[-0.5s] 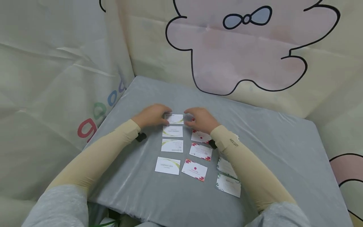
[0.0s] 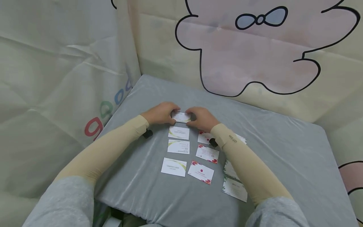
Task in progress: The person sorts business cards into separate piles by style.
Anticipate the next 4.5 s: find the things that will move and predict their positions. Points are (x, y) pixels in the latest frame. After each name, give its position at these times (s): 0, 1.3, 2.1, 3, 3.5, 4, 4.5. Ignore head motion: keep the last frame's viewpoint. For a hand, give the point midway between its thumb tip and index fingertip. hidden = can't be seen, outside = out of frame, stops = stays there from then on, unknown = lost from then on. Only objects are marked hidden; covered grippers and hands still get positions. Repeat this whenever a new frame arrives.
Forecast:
white and yellow business card: (179, 133) (180, 132) (183, 120) (185, 112) stops
left hand: (179, 115) (175, 132) (179, 119) (182, 108) (182, 108) (181, 108) (179, 112)
right hand: (188, 118) (189, 132) (191, 121) (193, 112) (194, 112) (193, 112) (193, 116)

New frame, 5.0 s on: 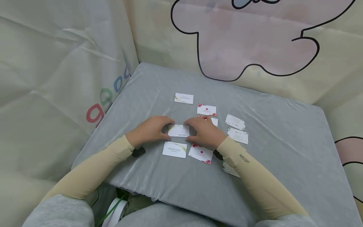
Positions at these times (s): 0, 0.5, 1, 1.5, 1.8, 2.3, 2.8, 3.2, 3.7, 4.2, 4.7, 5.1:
white and yellow business card: (179, 131) (178, 129) (181, 115) (183, 98) stops
white and yellow business card: (175, 149) (175, 149) (175, 149) (175, 149) (175, 149) (175, 149) (175, 149) (175, 149) (175, 149) (176, 149) (176, 141) (182, 121)
left hand: (174, 131) (174, 128) (177, 113) (180, 95) (181, 96) (181, 95) (182, 96) (180, 95) (178, 117) (171, 150) (173, 140) (179, 120)
right hand: (188, 132) (189, 130) (189, 116) (191, 98) (191, 98) (192, 99) (193, 99) (192, 100) (189, 121) (186, 152) (188, 144) (192, 122)

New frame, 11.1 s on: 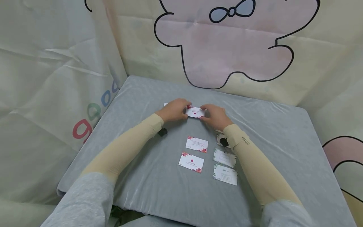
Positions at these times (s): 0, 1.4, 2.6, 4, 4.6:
red floral business card: (197, 144) (197, 144) (197, 143) (193, 114) (194, 111)
left hand: (192, 110) (192, 110) (193, 141) (191, 114) (192, 109)
right hand: (203, 113) (204, 111) (203, 146) (202, 116) (202, 111)

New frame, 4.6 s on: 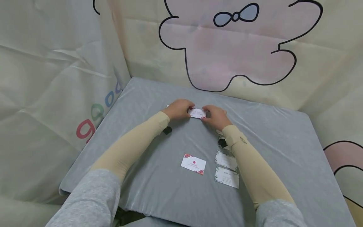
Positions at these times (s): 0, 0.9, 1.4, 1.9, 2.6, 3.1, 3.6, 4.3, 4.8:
red floral business card: (193, 164) (193, 164) (193, 164) (194, 163) (195, 161) (195, 147) (197, 121) (198, 113) (198, 114)
left hand: (195, 111) (194, 111) (191, 132) (192, 164) (192, 161) (193, 147) (196, 121) (197, 112) (197, 112)
right hand: (205, 114) (205, 113) (207, 135) (203, 167) (203, 164) (205, 151) (206, 123) (206, 112) (207, 112)

